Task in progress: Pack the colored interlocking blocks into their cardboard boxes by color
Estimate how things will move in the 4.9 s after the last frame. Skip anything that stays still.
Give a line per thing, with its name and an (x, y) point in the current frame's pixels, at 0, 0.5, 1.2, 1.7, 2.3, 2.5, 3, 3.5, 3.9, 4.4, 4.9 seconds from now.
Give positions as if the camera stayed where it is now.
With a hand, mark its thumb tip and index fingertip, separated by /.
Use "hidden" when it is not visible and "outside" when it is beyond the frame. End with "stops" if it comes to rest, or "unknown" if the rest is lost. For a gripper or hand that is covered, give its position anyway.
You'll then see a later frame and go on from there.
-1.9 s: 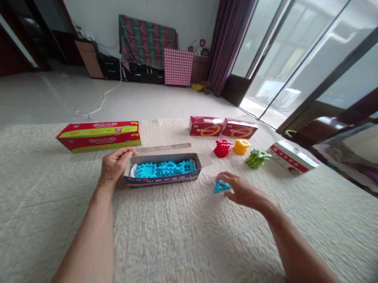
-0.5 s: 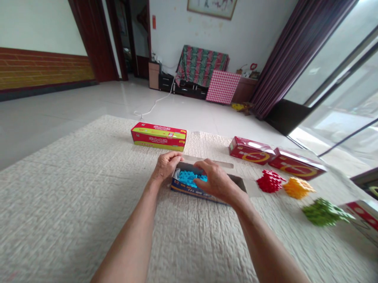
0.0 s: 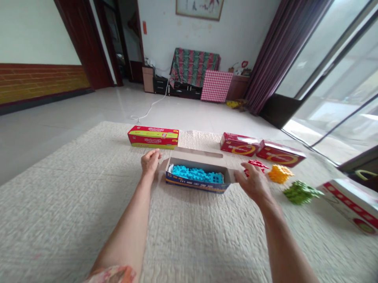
blue cardboard box: (197, 178) (199, 178) (199, 174) (199, 176) (199, 175) (199, 174) (198, 175) (199, 175) (205, 169) (204, 148) (201, 144)
left hand: (160, 153)/(160, 150) (156, 157)/(157, 153) (173, 160)/(166, 146) (168, 158)/(172, 151) (175, 163)/(177, 159) (175, 166)/(176, 163) (174, 165)/(176, 166) (169, 167)/(169, 156) (178, 173)/(180, 170) (183, 153)/(181, 151) (182, 154)/(183, 151)
right hand: (235, 170)/(238, 164) (233, 171)/(228, 168) (223, 170)/(230, 153) (223, 167)/(222, 167) (221, 173)/(221, 171) (220, 173)/(221, 173) (221, 172)/(220, 174) (222, 177)/(221, 168) (224, 184)/(224, 184) (220, 158)/(221, 158) (218, 156)/(218, 155)

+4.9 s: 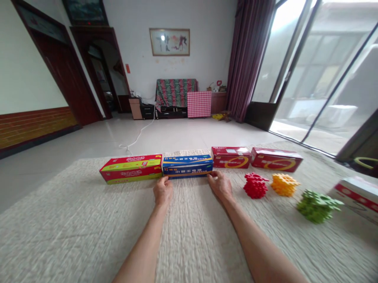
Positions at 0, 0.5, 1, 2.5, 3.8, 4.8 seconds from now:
left hand: (168, 181)/(169, 177) (167, 182)/(169, 175) (169, 180)/(170, 174) (172, 183)/(176, 179) (209, 228)/(216, 224) (226, 163)/(228, 160)
right hand: (209, 175)/(209, 174) (209, 175)/(208, 174) (210, 175)/(207, 173) (217, 205)/(212, 205) (289, 259)/(277, 257) (283, 218)/(290, 232)

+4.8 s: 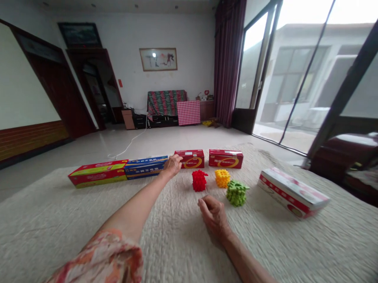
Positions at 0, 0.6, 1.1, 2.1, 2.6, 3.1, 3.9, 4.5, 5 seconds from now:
dark red cardboard box: (190, 159) (189, 159) (187, 152) (169, 209) (172, 209) (171, 210) (171, 207) (170, 208) (168, 209)
left hand: (179, 163)/(183, 161) (184, 161)/(187, 160) (177, 153)/(180, 153) (161, 219)/(165, 217) (153, 204)/(156, 197) (155, 214)/(159, 198) (154, 207)/(159, 195) (152, 193)/(154, 188) (146, 175)/(142, 185)
right hand: (200, 200)/(204, 211) (204, 195)/(202, 199) (203, 195)/(201, 200) (191, 212)/(193, 194) (192, 208)/(193, 194) stops

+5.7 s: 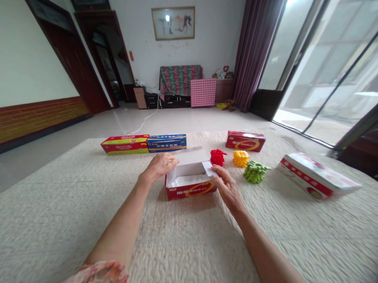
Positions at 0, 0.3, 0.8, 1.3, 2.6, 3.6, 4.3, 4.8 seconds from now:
dark red cardboard box: (190, 180) (190, 179) (189, 181) (190, 181) (175, 178) (175, 180) stops
red triangle block: hidden hidden hidden hidden hidden (216, 153) (221, 157) (227, 187)
left hand: (177, 161)/(175, 164) (180, 172)/(181, 160) (166, 169)/(177, 158) (162, 171)/(173, 161) (152, 154)/(153, 149) (154, 158)/(152, 155) stops
right hand: (213, 175)/(211, 170) (211, 174)/(212, 167) (214, 170)/(213, 168) (221, 173)/(220, 170) (213, 163)/(209, 164) (218, 157)/(213, 156) (221, 161)/(219, 160) (215, 164)/(208, 149)

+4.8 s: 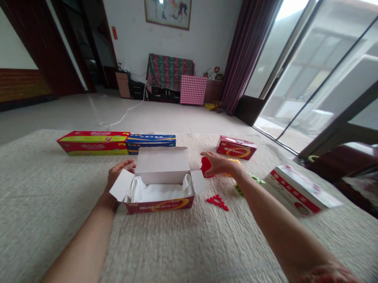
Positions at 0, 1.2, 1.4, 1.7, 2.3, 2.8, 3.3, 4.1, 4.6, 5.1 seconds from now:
red square window block: hidden hidden hidden hidden hidden hidden (208, 164) (174, 178) (159, 188) (161, 189)
left hand: (136, 165)/(133, 161) (138, 152)/(142, 146) (152, 168)/(160, 160) (150, 173)/(155, 168) (151, 175)/(156, 174) (153, 174)/(157, 174) (154, 174)/(159, 175) (146, 170)/(153, 168) (146, 170)/(153, 168) (151, 189)/(160, 174)
right hand: (207, 174)/(199, 155) (197, 178)/(191, 164) (188, 187)/(185, 170) (192, 190)/(186, 172) (196, 194)/(189, 182) (196, 190)/(191, 181) (211, 168)/(206, 159) (178, 186)/(171, 176) (161, 196)/(153, 186) (165, 194)/(155, 185)

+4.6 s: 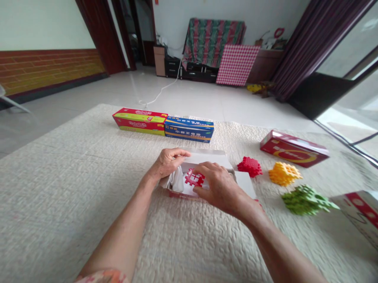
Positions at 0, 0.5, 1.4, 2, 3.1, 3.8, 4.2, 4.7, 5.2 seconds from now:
red square window block: (195, 178) (197, 179) (191, 187) (189, 185) (188, 181) (188, 185) stops
red solid square block: (250, 164) (250, 164) (250, 164) (250, 164) (250, 164) (250, 164) (250, 165) (217, 174) (216, 180)
left hand: (184, 157)/(191, 157) (187, 176)/(197, 164) (174, 176)/(192, 160) (174, 176)/(191, 161) (175, 177)/(192, 161) (173, 175)/(191, 160) stops
right hand: (198, 187)/(191, 175) (201, 186)/(192, 174) (225, 169)/(221, 162) (184, 188)/(192, 179) (183, 190)/(185, 176) (265, 171)/(255, 157) (253, 168)/(248, 161) (219, 183)/(214, 170) (215, 188)/(213, 180)

